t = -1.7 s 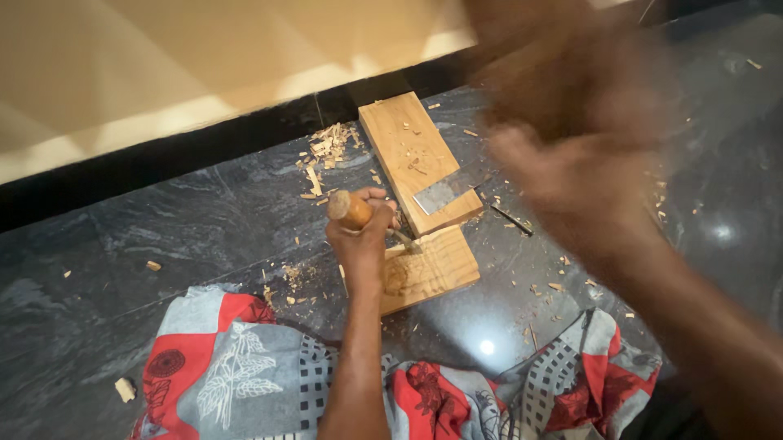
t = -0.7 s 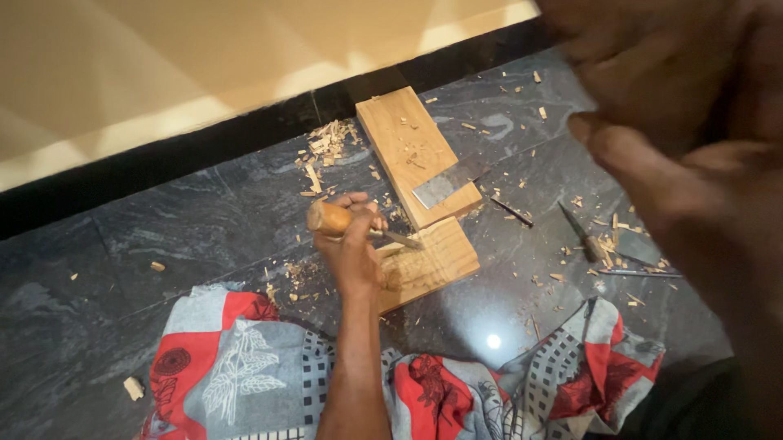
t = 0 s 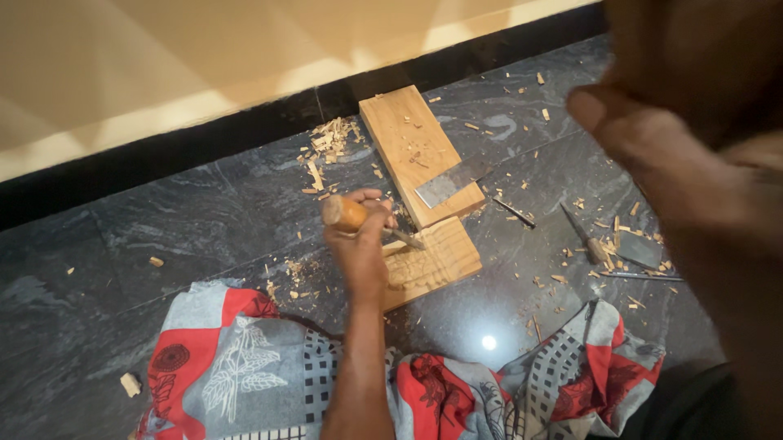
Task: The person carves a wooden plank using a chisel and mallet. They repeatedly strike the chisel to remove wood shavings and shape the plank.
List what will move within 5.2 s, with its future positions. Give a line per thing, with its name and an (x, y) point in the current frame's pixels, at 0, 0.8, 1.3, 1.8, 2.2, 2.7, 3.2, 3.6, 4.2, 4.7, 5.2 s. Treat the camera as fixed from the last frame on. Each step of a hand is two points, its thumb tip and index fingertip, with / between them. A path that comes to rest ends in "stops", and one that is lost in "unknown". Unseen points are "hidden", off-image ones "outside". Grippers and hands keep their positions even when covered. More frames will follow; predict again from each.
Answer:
wooden-handled chisel: (367, 222) (360, 226) (369, 229) (390, 241) (369, 226) (380, 230) (384, 229) (398, 247) (366, 228) (347, 229) (374, 230)
wooden block mallet: (697, 61) (474, 87) (747, 63) (397, 209) (462, 136) (703, 84) (717, 85) (405, 214) (559, 283) (529, 303) (531, 300)
left hand: (385, 205)/(375, 195) (372, 203)/(360, 194) (382, 213)/(372, 200) (417, 217)/(386, 207) (386, 213)/(369, 201) (399, 210)/(387, 202) (403, 209)/(392, 200) (383, 227)/(382, 217) (358, 203)/(351, 202) (342, 199)/(335, 196) (383, 211)/(369, 201)
right hand: (613, 120)/(590, 120) (535, 157)/(546, 58) (646, 120)/(647, 81) (477, 187)/(420, 166) (540, 186)/(523, 109) (624, 170)/(670, 125) (624, 164)/(677, 101) (495, 192)/(440, 166) (550, 327)/(553, 299) (528, 326)/(527, 310) (529, 323)/(529, 306)

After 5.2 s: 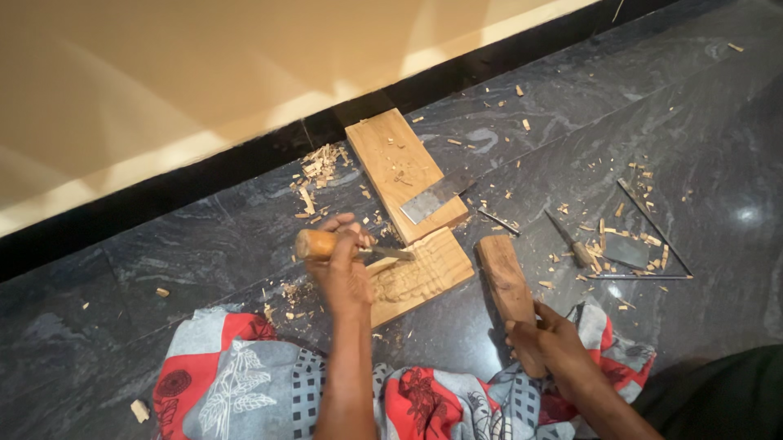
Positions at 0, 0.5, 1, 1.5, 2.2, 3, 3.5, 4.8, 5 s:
wooden-handled chisel: (347, 248) (356, 243) (371, 242) (338, 235) (347, 231) (358, 234) (337, 229) (302, 242) (301, 258)
wooden block mallet: (513, 303) (536, 225) (333, 201) (418, 94) (407, 74) (328, 205) (329, 71) (530, 242) (533, 316)
left hand: (354, 229)/(340, 222) (369, 225)/(358, 212) (379, 226)/(352, 230) (344, 217)/(330, 207) (360, 216)/(351, 206) (370, 217)/(351, 208) (351, 207)/(339, 199) (277, 216)/(279, 211) (269, 222)/(279, 223)
right hand: (511, 325)/(513, 309) (526, 290)/(559, 240) (426, 192)/(380, 163) (471, 174)/(495, 71) (413, 157)/(446, 60) (386, 180)/(330, 163) (443, 136)/(401, 15) (521, 301)/(542, 271) (520, 347)/(521, 339)

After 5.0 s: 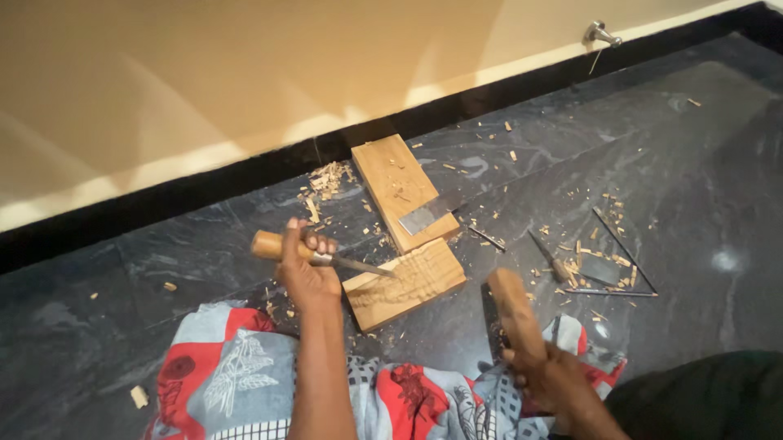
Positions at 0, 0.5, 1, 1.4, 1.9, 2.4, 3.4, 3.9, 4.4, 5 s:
wooden-handled chisel: (317, 257) (371, 239) (350, 249) (320, 250) (322, 251) (336, 248) (487, 210) (477, 209) (476, 219) (460, 208)
wooden block mallet: (520, 324) (507, 331) (504, 330) (502, 330) (502, 330) (502, 330) (505, 331) (510, 331) (513, 332) (621, 192)
left hand: (292, 223)/(300, 225) (387, 227)/(369, 200) (373, 216)/(362, 208) (326, 215)/(324, 210) (325, 214)/(325, 209) (350, 216)/(337, 206) (512, 209)/(505, 155) (506, 201)/(487, 163) (508, 202)/(493, 173) (489, 199)/(469, 166)
right hand: (507, 351)/(509, 346) (502, 346)/(503, 348) (497, 342)/(503, 340) (496, 341)/(499, 339) (496, 341)/(499, 338) (497, 345)/(498, 343) (503, 350)/(503, 343) (509, 353)/(512, 340) (512, 355)/(510, 341) (589, 247)/(614, 236)

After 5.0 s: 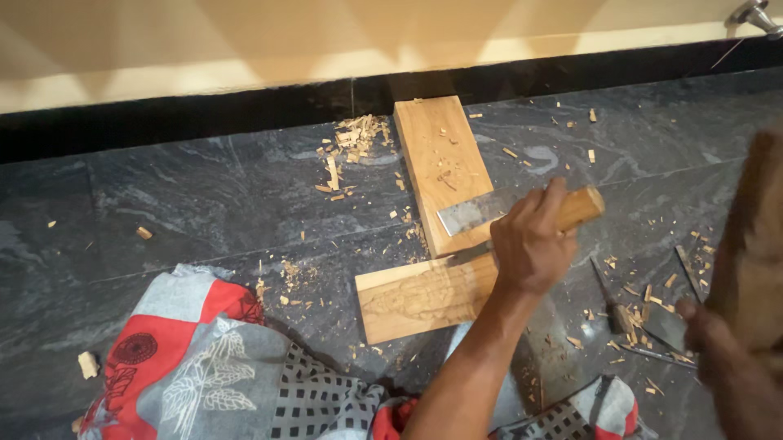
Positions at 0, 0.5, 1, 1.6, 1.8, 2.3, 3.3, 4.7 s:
wooden-handled chisel: (530, 226) (535, 226) (548, 248) (546, 246) (549, 245) (549, 243) (550, 237) (550, 236)
wooden block mallet: (752, 257) (696, 201) (747, 303) (739, 303) (739, 302) (729, 299) (709, 229) (733, 246)
left hand: (572, 223)/(562, 176) (558, 219)/(558, 185) (589, 242)/(589, 210) (580, 236)/(580, 200) (580, 236)/(580, 201) (579, 237)/(579, 198) (584, 232)/(585, 212) (603, 229)/(586, 204)
right hand: (682, 313)/(717, 307) (661, 276)/(720, 206) (687, 363)/(739, 335) (676, 356)/(728, 321) (674, 355)/(723, 325) (671, 356)/(726, 318) (653, 280)/(714, 243) (671, 311)/(689, 329)

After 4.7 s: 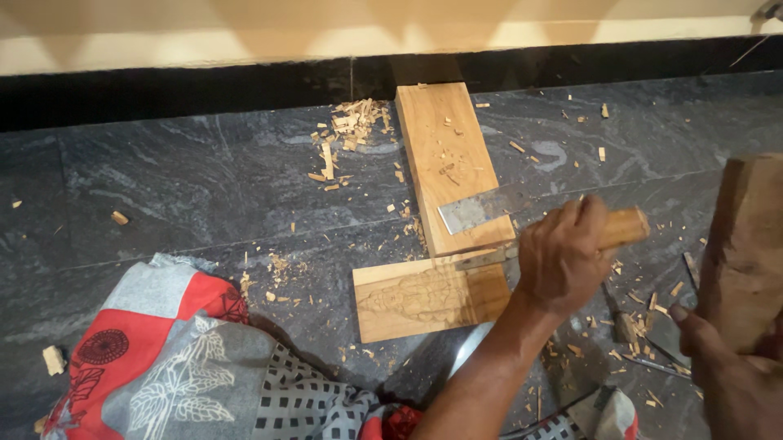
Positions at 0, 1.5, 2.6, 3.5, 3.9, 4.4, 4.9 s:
wooden-handled chisel: (557, 242) (548, 239) (555, 250) (533, 250) (567, 243) (544, 252) (546, 252)
wooden block mallet: (746, 259) (746, 251) (751, 251) (668, 247) (751, 243) (745, 252) (743, 250)
left hand: (615, 238)/(599, 210) (595, 230)/(588, 211) (598, 236)/(596, 220) (585, 237)/(571, 227) (600, 233)/(599, 222) (591, 242)/(580, 229) (588, 244)/(582, 223)
right hand: (676, 324)/(693, 343) (683, 311)/(703, 339) (685, 310)/(720, 323) (652, 313)/(726, 251) (681, 308)/(757, 299) (678, 312)/(767, 292) (686, 317)/(749, 305)

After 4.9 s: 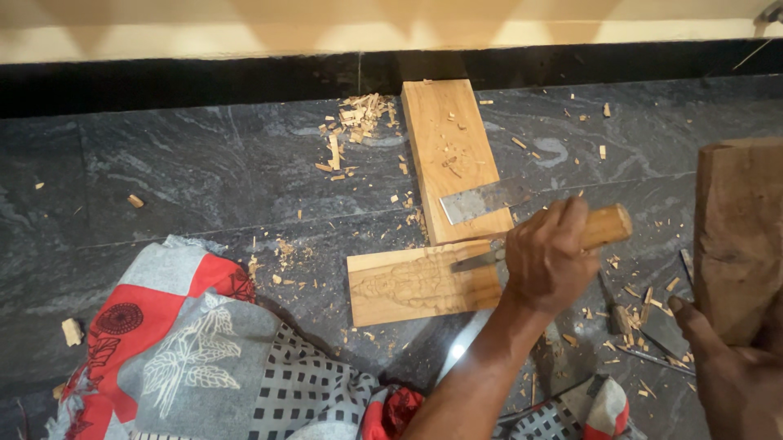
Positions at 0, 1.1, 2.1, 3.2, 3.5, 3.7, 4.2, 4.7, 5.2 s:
wooden-handled chisel: (547, 241) (546, 240) (543, 239) (531, 239) (533, 242) (583, 250) (539, 240) stops
wooden block mallet: (740, 244) (743, 246) (706, 237) (654, 242) (709, 244) (719, 254) (707, 247) stops
left hand: (588, 234)/(582, 213) (582, 236)/(581, 218) (576, 239)/(576, 222) (574, 237)/(570, 218) (573, 232)/(576, 218) (623, 239)/(626, 221) (579, 233)/(574, 213) (575, 231)/(572, 209) (574, 224)/(573, 210)
right hand: (682, 308)/(745, 298) (682, 304)/(705, 307) (644, 300)/(690, 250) (644, 302)/(671, 269) (657, 302)/(692, 278) (660, 301)/(697, 283) (655, 300)/(704, 268) (654, 302)/(699, 274) (653, 306)/(708, 273)

